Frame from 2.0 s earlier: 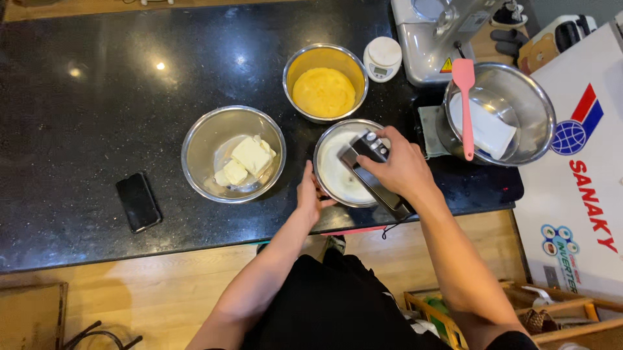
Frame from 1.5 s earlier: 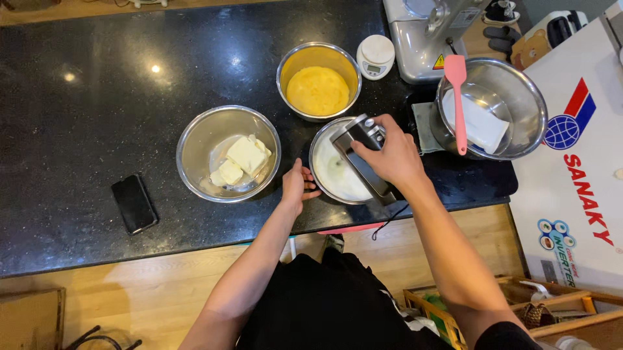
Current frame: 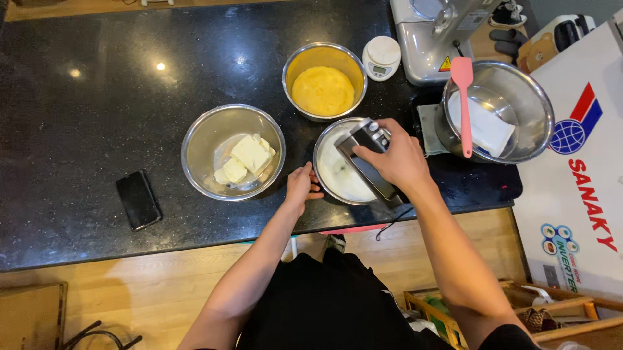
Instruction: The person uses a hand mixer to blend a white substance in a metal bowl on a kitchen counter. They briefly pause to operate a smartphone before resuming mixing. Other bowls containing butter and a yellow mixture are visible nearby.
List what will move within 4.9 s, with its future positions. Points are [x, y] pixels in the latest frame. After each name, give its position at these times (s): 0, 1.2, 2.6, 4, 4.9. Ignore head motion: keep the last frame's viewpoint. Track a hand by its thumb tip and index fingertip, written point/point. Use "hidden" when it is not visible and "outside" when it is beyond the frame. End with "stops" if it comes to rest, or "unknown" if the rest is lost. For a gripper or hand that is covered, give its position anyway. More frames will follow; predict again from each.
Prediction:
black and silver hand mixer: [371, 161] [370, 160] [385, 169] [379, 170] [378, 158]
left hand: [310, 162]/[315, 174] [310, 160]/[315, 171] [363, 121]/[381, 125] [364, 113]/[383, 130] [315, 152]/[315, 164]
right hand: [355, 148]/[376, 126] [355, 145]/[374, 122] [363, 161]/[376, 132] [360, 158]/[381, 137] [360, 145]/[376, 114]

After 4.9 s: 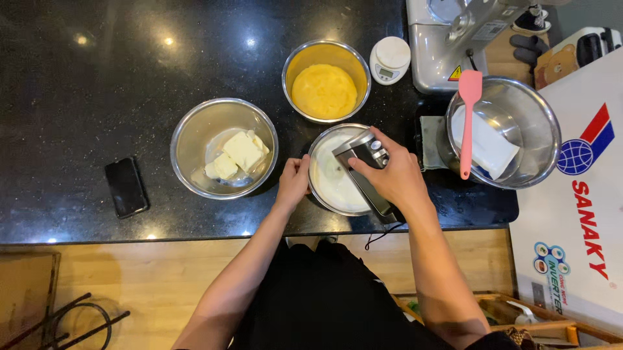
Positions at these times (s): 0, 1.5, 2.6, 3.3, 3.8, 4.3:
left hand: [309, 156]/[308, 167] [302, 170]/[320, 188] [301, 167]/[317, 187] [298, 154]/[313, 177] [306, 144]/[312, 162] [300, 165]/[314, 182]

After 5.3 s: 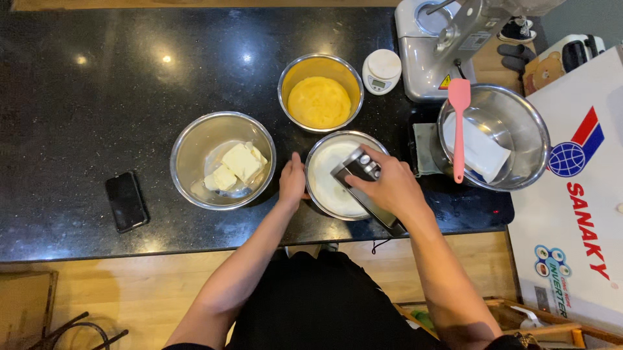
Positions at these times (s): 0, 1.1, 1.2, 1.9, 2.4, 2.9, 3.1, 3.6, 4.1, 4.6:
left hand: [295, 152]/[306, 168] [291, 164]/[307, 185] [297, 174]/[317, 191] [299, 157]/[309, 177] [299, 153]/[308, 169] [306, 183]/[319, 198] [289, 166]/[306, 181] [306, 142]/[312, 164] [293, 175]/[311, 194] [293, 154]/[306, 179]
right hand: [347, 177]/[363, 145] [349, 174]/[368, 143] [345, 177]/[363, 146] [348, 173]/[367, 145] [344, 174]/[361, 142] [345, 162]/[363, 133] [347, 176]/[366, 145] [347, 167]/[365, 138] [348, 163]/[366, 135] [353, 171]/[370, 143]

